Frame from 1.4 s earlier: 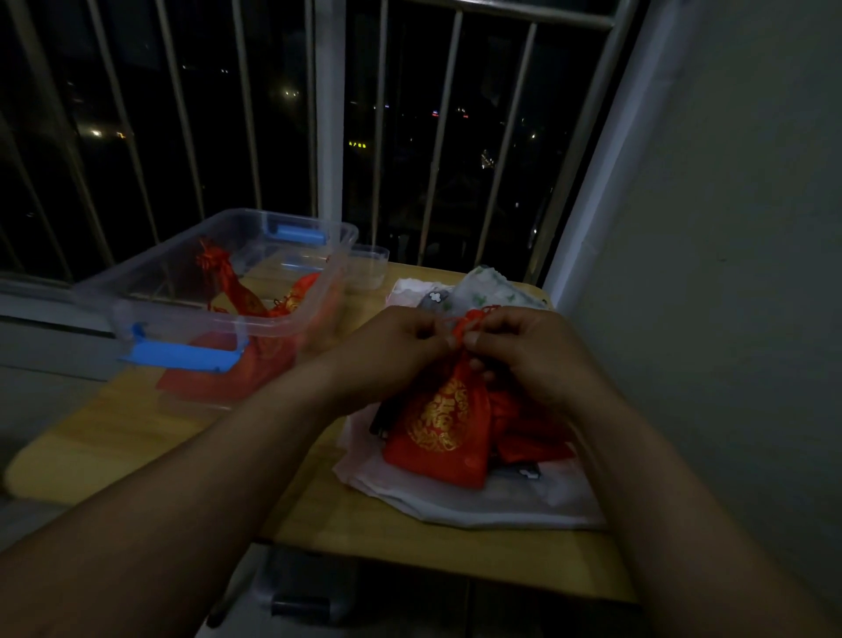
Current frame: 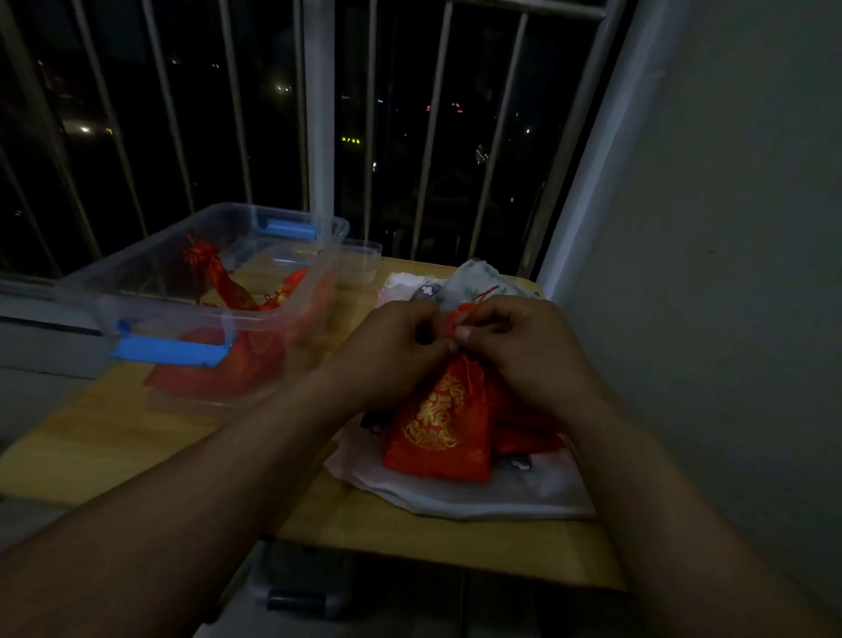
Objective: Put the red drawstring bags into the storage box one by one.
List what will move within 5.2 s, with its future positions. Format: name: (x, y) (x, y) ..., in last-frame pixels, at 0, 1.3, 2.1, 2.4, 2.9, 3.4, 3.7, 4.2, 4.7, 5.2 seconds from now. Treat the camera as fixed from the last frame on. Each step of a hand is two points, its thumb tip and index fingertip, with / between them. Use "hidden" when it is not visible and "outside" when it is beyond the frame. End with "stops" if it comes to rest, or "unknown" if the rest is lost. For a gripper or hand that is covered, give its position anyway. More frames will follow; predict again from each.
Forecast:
red drawstring bag with gold emblem: (441, 416) (466, 379) (462, 366) (436, 327) (336, 186) (217, 306) stops
red drawstring bag with gold emblem: hidden hidden hidden hidden (456, 360) (456, 360) (456, 360) (475, 361) (475, 342) (468, 360)
left hand: (456, 341)/(442, 348) (452, 318)/(439, 331) (452, 323)/(460, 327) (413, 291)/(422, 299) (389, 303)/(414, 324) (393, 315)/(416, 323) (414, 312)/(419, 322) (462, 342)/(436, 358) (443, 321)/(442, 320) (447, 307)/(458, 312)
right hand: (461, 331)/(459, 331) (486, 307)/(482, 308) (481, 290)/(478, 292) (454, 314)/(448, 330) (356, 172)/(347, 179) (360, 240)/(354, 281) (470, 280)/(459, 315) (496, 344)/(497, 338) (490, 317)/(488, 306) (482, 299)/(465, 311)

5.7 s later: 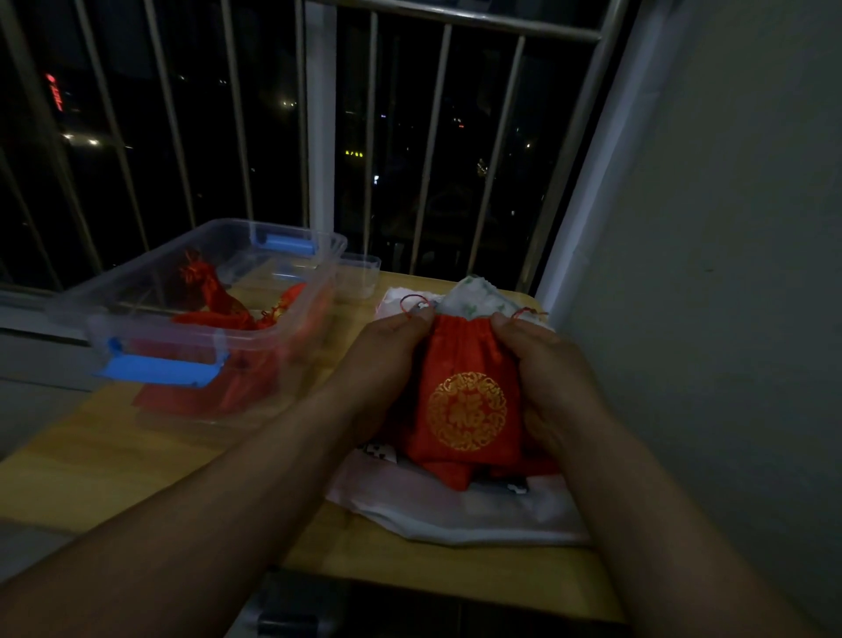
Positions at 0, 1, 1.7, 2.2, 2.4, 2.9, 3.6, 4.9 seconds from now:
red drawstring bag with gold emblem: (466, 395) (482, 400) (472, 385) (459, 388) (456, 395) (459, 441) (472, 438) (477, 463)
left hand: (434, 303)/(461, 323) (445, 332)/(446, 350) (390, 320)/(406, 326) (373, 317)/(389, 313) (373, 312)/(381, 313) (472, 340)/(473, 343) (459, 313)/(458, 333) (449, 285)/(463, 290)
right hand: (489, 318)/(480, 315) (505, 316)/(489, 315) (541, 318)/(518, 319) (553, 334)/(531, 337) (544, 331)/(524, 338) (490, 276)/(462, 284) (453, 354)/(443, 353) (435, 362)/(422, 369)

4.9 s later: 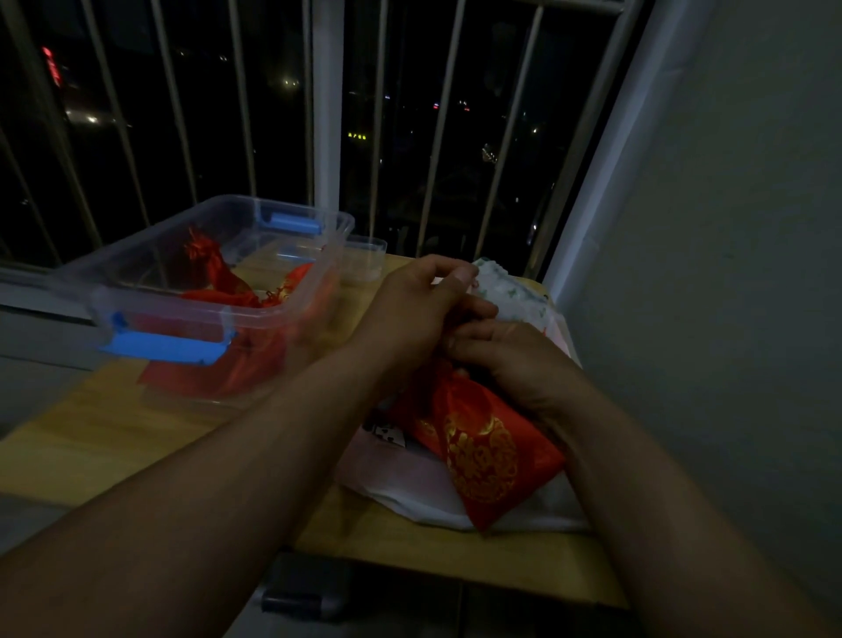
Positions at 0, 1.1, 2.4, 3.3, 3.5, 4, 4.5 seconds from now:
red drawstring bag with gold emblem: (488, 447) (493, 422) (488, 430) (461, 435) (479, 435) (477, 443) (498, 413)
left hand: (463, 265)/(476, 271) (476, 337)/(464, 354) (471, 348)/(464, 358) (464, 339)/(459, 348) (462, 339)/(455, 348) (461, 349)/(452, 358) (457, 340)/(444, 349)
right hand: (446, 345)/(432, 351) (477, 333)/(471, 338) (477, 340)/(471, 332) (473, 331)/(470, 326) (471, 334)/(467, 330) (468, 338)/(464, 334) (486, 327)/(484, 326)

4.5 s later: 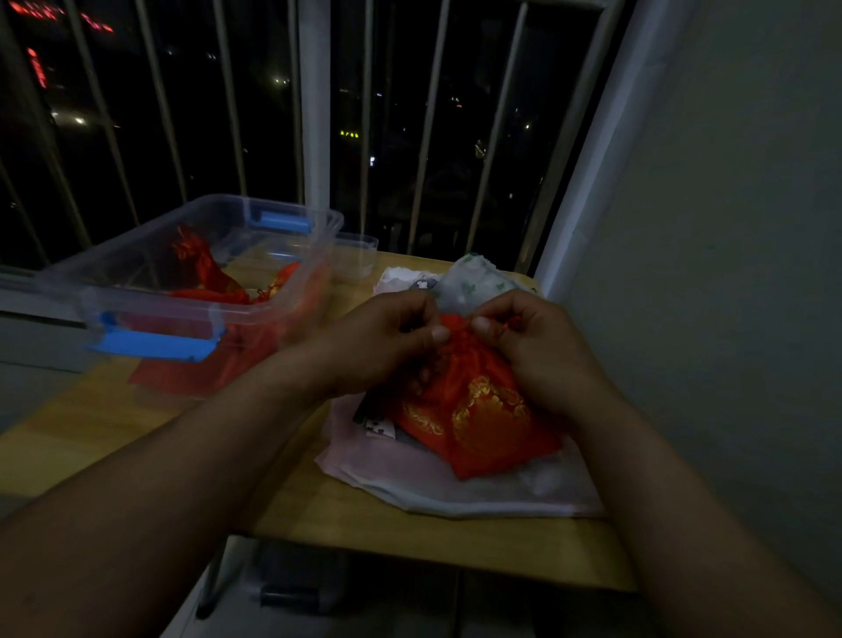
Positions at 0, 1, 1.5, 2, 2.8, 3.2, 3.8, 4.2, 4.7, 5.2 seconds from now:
red drawstring bag with gold emblem: (489, 405) (448, 283) (267, 280) stops
red drawstring bag with gold emblem: hidden (440, 364) (440, 364) (440, 364) (479, 351) (477, 363) (484, 369) (477, 361) (485, 401) (502, 435)
left hand: (445, 333)/(432, 343) (365, 283)/(401, 297) (379, 296)/(393, 310) (414, 316)/(413, 322) (447, 305)/(448, 325) (457, 309)/(461, 322) (422, 289)/(444, 309) (398, 288)/(422, 292) (388, 290)/(395, 301) (482, 325)/(498, 335)
right hand: (473, 320)/(471, 319) (443, 253)/(432, 255) (315, 153)/(312, 186) (482, 282)/(471, 297) (496, 305)/(486, 305) (497, 298)/(482, 299) (524, 294)/(504, 298) (523, 295)/(503, 296) (539, 307)/(536, 325) (492, 283)/(475, 293)

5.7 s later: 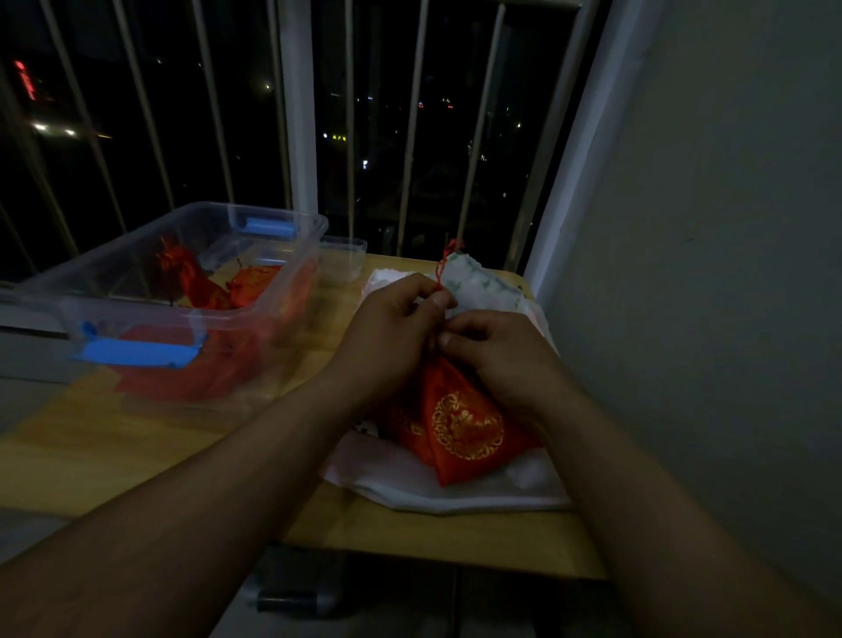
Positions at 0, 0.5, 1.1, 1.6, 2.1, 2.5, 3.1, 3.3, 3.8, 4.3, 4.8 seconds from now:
red drawstring bag with gold emblem: (470, 421) (419, 421) (391, 421) (412, 403) (440, 421) (408, 447) (415, 422) (422, 414) (424, 419) stops
left hand: (440, 293)/(452, 306) (421, 301)/(435, 324) (402, 281)/(420, 289) (388, 269)/(415, 295) (391, 279)/(413, 294) (438, 271)/(460, 288) (432, 317)/(423, 328) (439, 328)/(431, 345) (440, 345)/(436, 352) (441, 355)/(436, 358) (432, 343)/(430, 353)
right hand: (441, 335)/(429, 334) (440, 327)/(428, 338) (416, 346)/(409, 355) (428, 329)/(419, 335) (426, 339)/(414, 344) (414, 352)/(404, 355) (445, 334)/(439, 338) (448, 339)/(445, 342) (446, 338)/(444, 338) (448, 342)/(444, 340) (439, 335)/(432, 329)

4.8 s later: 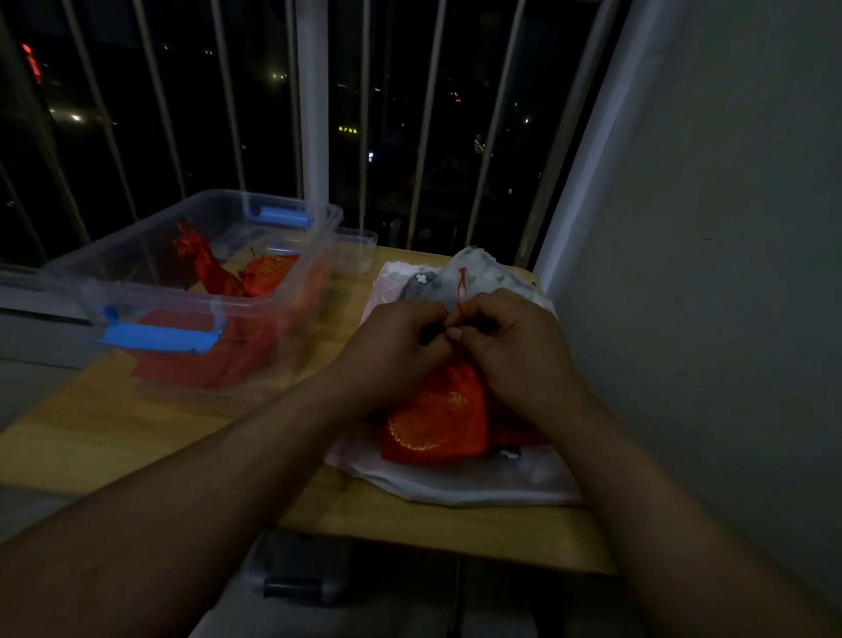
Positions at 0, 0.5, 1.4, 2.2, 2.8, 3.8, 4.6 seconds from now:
red drawstring bag with gold emblem: (438, 416) (470, 404) (453, 382) (416, 269) (229, 343) stops
red drawstring bag with gold emblem: (423, 414) (423, 414) (423, 414) (423, 414) (423, 414) (447, 385) (457, 380)
left hand: (448, 336)/(445, 346) (453, 327)/(438, 335) (469, 308)/(455, 338) (365, 276)/(401, 293) (380, 298)/(402, 308) (453, 336)/(436, 339) (421, 282)/(445, 299)
right hand: (455, 328)/(448, 322) (465, 316)/(461, 318) (489, 302)/(483, 304) (453, 242)/(438, 247) (297, 194)/(293, 223) (478, 337)/(481, 354) (481, 327)/(483, 326)

